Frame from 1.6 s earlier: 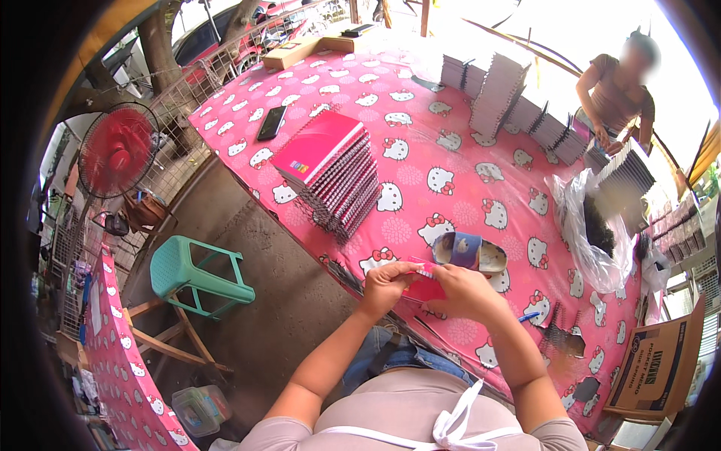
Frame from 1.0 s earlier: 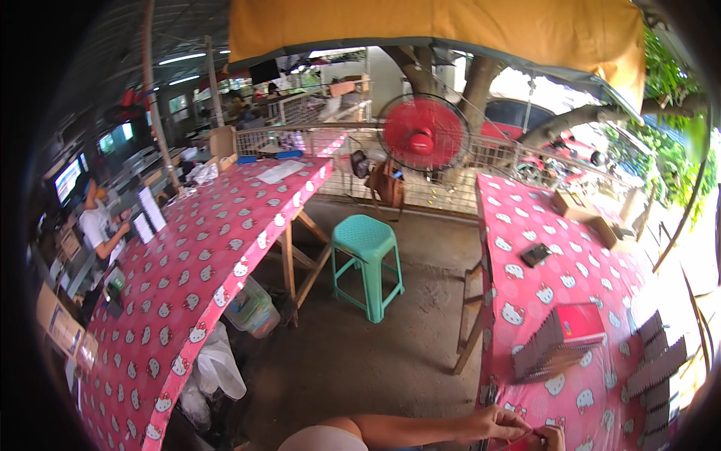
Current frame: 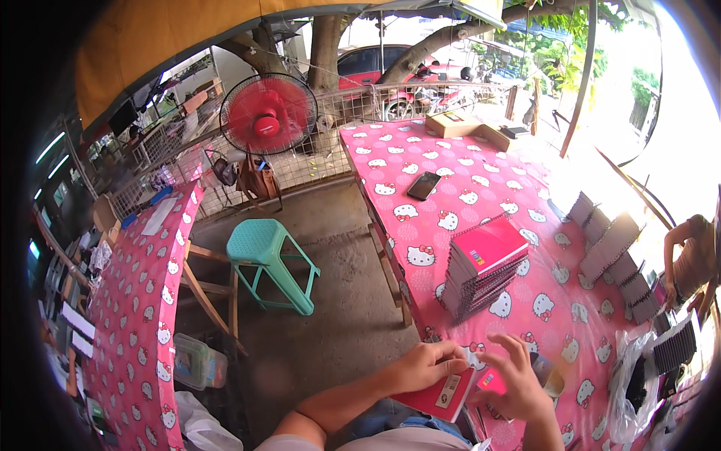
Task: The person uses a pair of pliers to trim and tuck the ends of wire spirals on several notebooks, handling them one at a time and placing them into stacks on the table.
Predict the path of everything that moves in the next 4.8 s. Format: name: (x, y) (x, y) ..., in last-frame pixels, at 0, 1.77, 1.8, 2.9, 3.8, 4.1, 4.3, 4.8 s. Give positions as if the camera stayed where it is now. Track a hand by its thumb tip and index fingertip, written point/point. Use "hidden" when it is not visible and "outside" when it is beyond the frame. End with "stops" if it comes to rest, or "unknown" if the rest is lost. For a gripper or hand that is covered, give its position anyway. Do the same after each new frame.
pink spiral notebook: (437, 391) hidden hidden hidden (518, 391) (507, 379) stops
left hand: (466, 365)/(464, 368) (503, 383)/(492, 352) (502, 383)/(493, 353) (518, 384)/(518, 384) (525, 391)/(526, 392) (521, 392)/(521, 389) stops
right hand: (474, 383)/(475, 362) (525, 387)/(523, 388) (525, 386)/(523, 387) (532, 398)/(538, 391) (579, 429)/(592, 424) (576, 426)/(581, 418) (535, 406)/(538, 397) (529, 400)/(531, 391)

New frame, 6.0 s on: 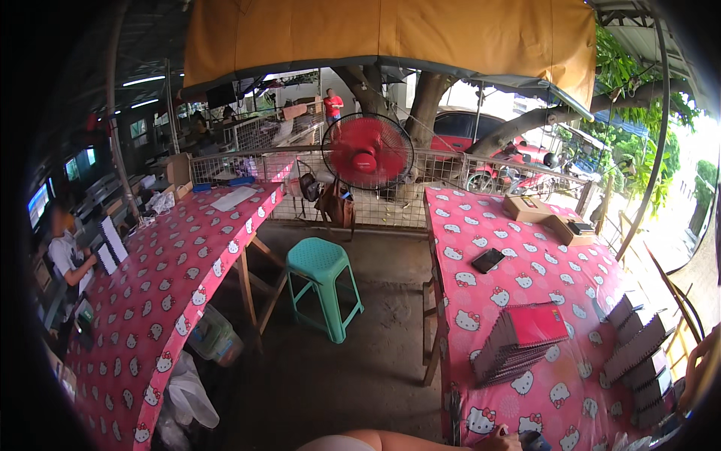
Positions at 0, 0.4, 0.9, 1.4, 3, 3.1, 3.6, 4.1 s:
pink spiral notebook: hidden hidden outside outside outside outside (445, 419) (542, 319)
blue slide sandal: (534, 442) (534, 442) outside (534, 447) hidden (545, 450) stops
left hand: outside outside outside (498, 437)/(512, 428) outside/(527, 447) (517, 449)/outside (479, 437)/(476, 429) (518, 298)/(521, 289)
right hand: outside outside outside outside/(539, 450) (534, 443)/(534, 438) (527, 448)/(523, 445) (482, 441)/(487, 437) (505, 336)/(524, 332)

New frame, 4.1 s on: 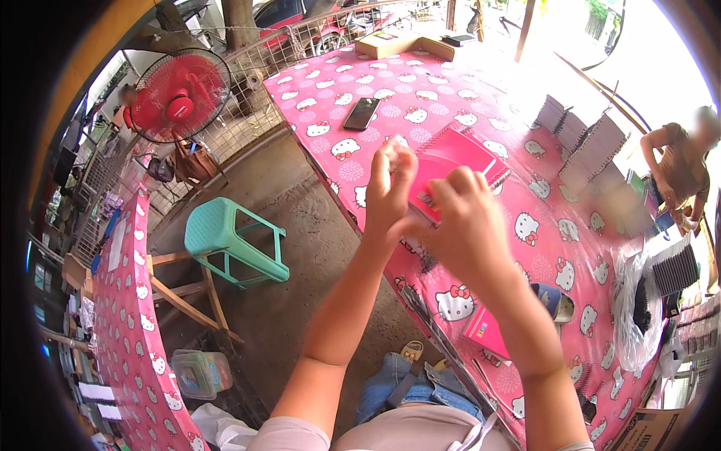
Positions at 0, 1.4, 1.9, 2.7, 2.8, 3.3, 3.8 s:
pink spiral notebook: (491, 330) (497, 317) (509, 316) (511, 319) (512, 320) hidden hidden
left hand: (401, 155)/(400, 138) (480, 322)/(475, 306) (504, 325)/(506, 297) (522, 319)/(521, 313) (518, 322)/(518, 314) (518, 322)/(520, 323) (515, 330)/(519, 330)
right hand: (410, 219)/(435, 200) (509, 331)/(519, 331) (550, 333)/(560, 328) (567, 333)/(574, 329) (563, 335)/(570, 329) (559, 321)/(560, 318) (535, 332)/(532, 328)

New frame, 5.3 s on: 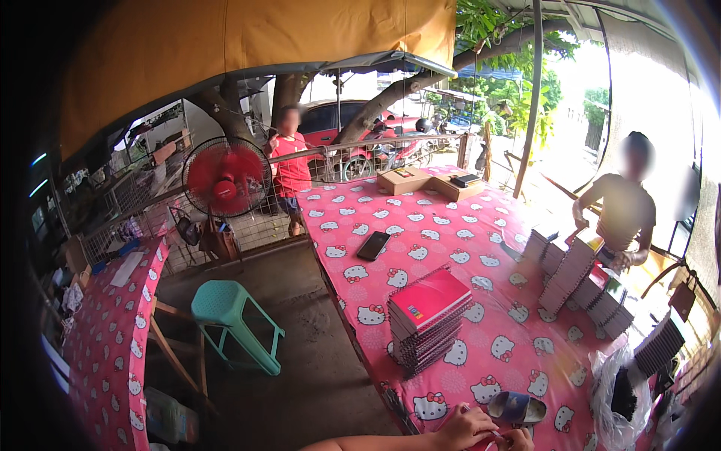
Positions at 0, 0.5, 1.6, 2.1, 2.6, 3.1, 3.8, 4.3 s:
pink spiral notebook: (487, 437) (482, 431) (479, 435) (482, 430) (475, 434) (474, 429) (480, 435) (481, 433)
blue slide sandal: (516, 408) (516, 401) (533, 416) (504, 416) (523, 404) stops
left hand: (491, 433)/(493, 424) (488, 433)/(498, 420) (482, 423)/(486, 414) (483, 418)/(488, 411) (479, 423)/(484, 416) (481, 425)/(486, 416) (481, 424)/(485, 416) (485, 432)/(491, 422)
right hand: (495, 434)/(501, 435) (523, 421)/(532, 412) (527, 427)/(531, 415) (502, 427)/(509, 423) (492, 430)/(495, 424) (475, 422)/(508, 402) (489, 443)/(513, 424) (494, 437)/(503, 434)

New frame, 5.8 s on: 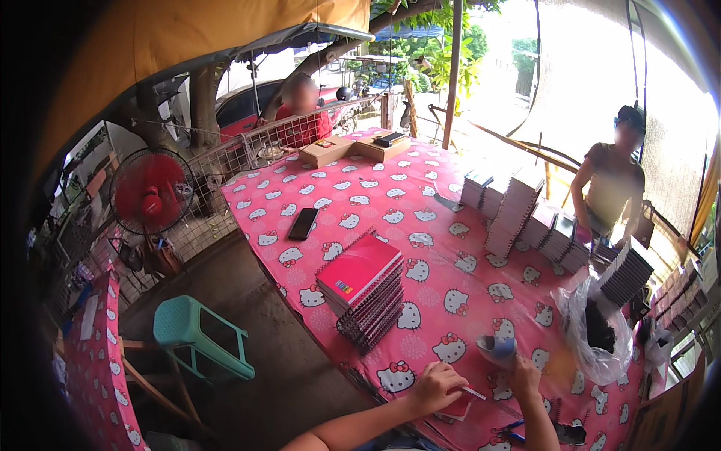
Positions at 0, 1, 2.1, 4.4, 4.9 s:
pink spiral notebook: (457, 397) (444, 393) (440, 403) (356, 265) (356, 265)
blue slide sandal: (499, 351) (497, 367) (495, 367) (490, 371) (517, 357)
left hand: (459, 391)/(465, 381) (435, 378)/(442, 363) (438, 390)/(454, 377) (376, 371)/(360, 358) (431, 391)/(423, 375)
right hand: (503, 372)/(514, 355) (486, 382)/(486, 365) (449, 395)/(451, 382) (482, 374)/(505, 354) (459, 392)/(479, 382)

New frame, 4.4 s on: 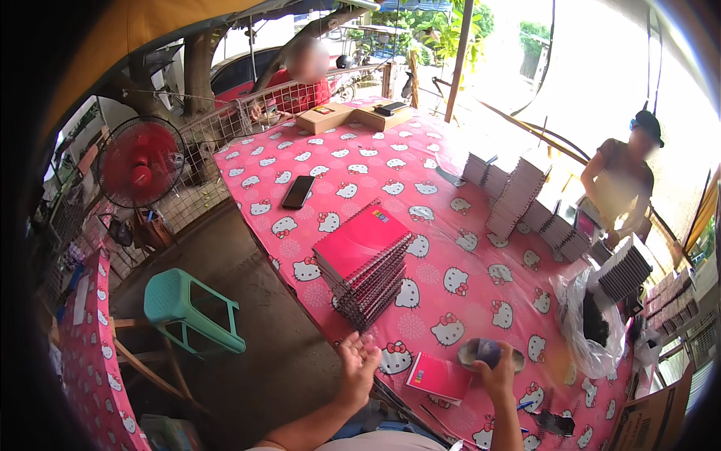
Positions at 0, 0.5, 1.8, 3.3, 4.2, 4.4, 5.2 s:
pink spiral notebook: (440, 377) (447, 375) (462, 377) (463, 372) (467, 371) (470, 375) (457, 372)
blue slide sandal: (491, 356) (519, 345) stops
left hand: (378, 352)/(361, 337) (431, 374)/(424, 356) (438, 367)/(442, 352) (443, 360)/(440, 360) (433, 361)/(428, 345) (435, 363)/(428, 330) (459, 374)/(467, 355)
right hand: (483, 359)/(507, 340) (458, 375)/(479, 367) (482, 379)/(490, 370) (485, 372)/(493, 364) (481, 373)/(492, 363) (482, 377)/(499, 362) (452, 378)/(466, 370)

